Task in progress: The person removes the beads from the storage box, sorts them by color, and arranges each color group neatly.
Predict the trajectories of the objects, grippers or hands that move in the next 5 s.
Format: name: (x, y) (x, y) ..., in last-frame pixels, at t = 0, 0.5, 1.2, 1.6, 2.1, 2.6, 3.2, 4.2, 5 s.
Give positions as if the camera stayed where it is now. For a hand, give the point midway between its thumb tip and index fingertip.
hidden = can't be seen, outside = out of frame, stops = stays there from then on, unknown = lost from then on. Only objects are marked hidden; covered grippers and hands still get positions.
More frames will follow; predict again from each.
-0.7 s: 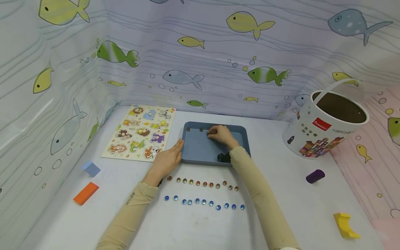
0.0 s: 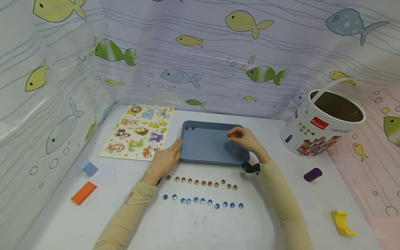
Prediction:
amber glass bead: (229, 136) (245, 153) (242, 186) stops
amber glass bead: (193, 128) (193, 128) (193, 128) (193, 128) (193, 128) (193, 128) (188, 127) (197, 130) (239, 134)
right hand: (225, 137) (241, 155) (239, 188) (239, 185) (228, 148) (200, 125) (187, 127) (194, 129) (236, 134)

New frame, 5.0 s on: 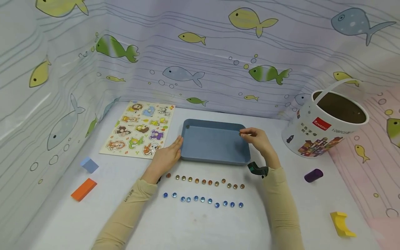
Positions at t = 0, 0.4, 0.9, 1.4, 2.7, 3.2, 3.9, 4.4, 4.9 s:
amber glass bead: (241, 133) (250, 148) (249, 177) (249, 186) stops
amber glass bead: (188, 126) (188, 126) (188, 126) (188, 126) (188, 126) (188, 126) (186, 128) (193, 123) (224, 118)
right hand: (237, 134) (247, 149) (247, 180) (246, 187) (215, 121) (195, 121) (182, 128) (190, 123) (221, 117)

